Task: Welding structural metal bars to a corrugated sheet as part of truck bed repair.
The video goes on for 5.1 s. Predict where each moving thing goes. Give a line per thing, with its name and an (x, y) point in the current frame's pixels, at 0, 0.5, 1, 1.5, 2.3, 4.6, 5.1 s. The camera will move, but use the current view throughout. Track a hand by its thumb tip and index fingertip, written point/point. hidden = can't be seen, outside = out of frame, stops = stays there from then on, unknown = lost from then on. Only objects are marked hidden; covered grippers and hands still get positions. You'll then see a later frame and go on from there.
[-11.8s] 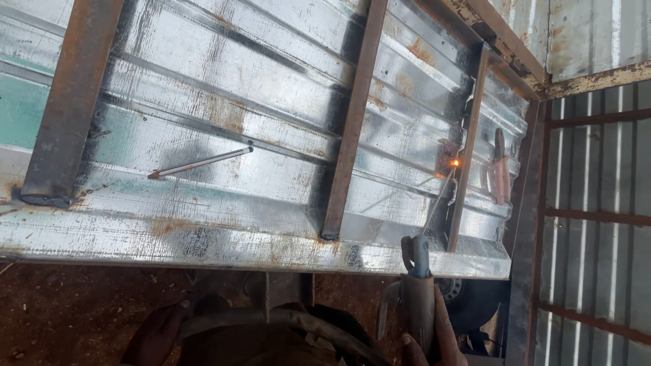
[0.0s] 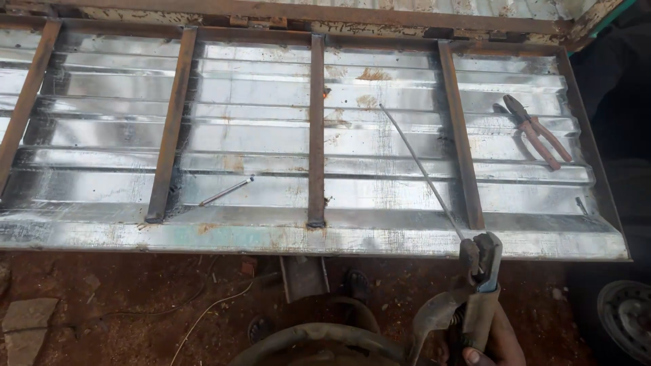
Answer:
welding electrode holder with rod and cable: hidden (347, 332) (255, 299) (238, 269) (222, 256) (211, 250) (204, 250)

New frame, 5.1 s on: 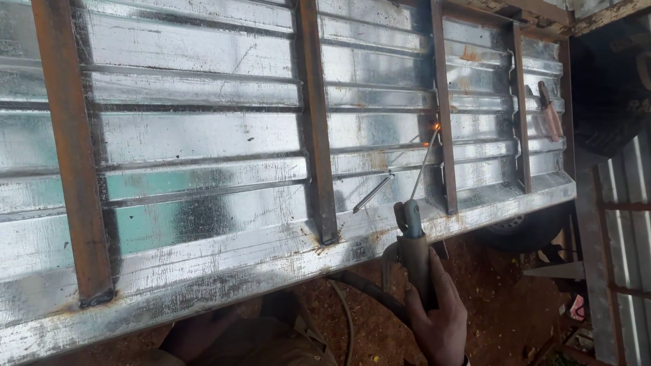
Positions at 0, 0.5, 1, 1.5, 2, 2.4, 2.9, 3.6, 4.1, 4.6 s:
welding electrode holder with rod and cable: (414, 249) (419, 248) (420, 249) (427, 267) (541, 244) (525, 207) (476, 219) (448, 215) (473, 198) (435, 208)
right hand: (412, 288)/(435, 251) (413, 285)/(439, 252) (414, 286)/(439, 252) (424, 303)/(447, 268) (553, 268)/(522, 241) (557, 225)/(503, 194) (503, 246)/(469, 202) (466, 241)/(442, 204) (508, 220)/(446, 188) (456, 222)/(421, 200)

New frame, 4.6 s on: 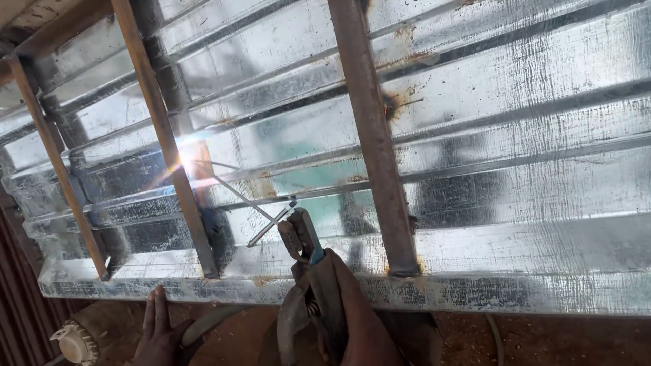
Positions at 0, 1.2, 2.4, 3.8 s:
welding electrode holder with rod and cable: (317, 280) (307, 276) (304, 272) (300, 270)
right hand: (305, 318)/(335, 253) (306, 312)/(326, 254) (282, 341)/(321, 249) (282, 336)/(317, 246)

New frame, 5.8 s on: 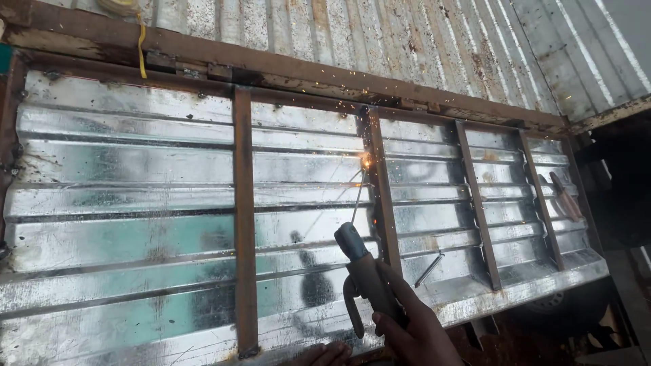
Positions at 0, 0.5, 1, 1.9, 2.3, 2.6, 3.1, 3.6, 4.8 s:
welding electrode holder with rod and cable: (366, 273) (356, 274) (353, 273) (350, 272) (351, 270) (350, 270) (394, 303) (556, 357) (400, 330)
right hand: (376, 316)/(379, 260) (363, 315)/(372, 264) (360, 313)/(370, 264) (357, 308)/(367, 263) (357, 309)/(366, 262) (358, 310)/(365, 261) (407, 350)/(417, 293) outside/(509, 336) (405, 357)/(399, 317)

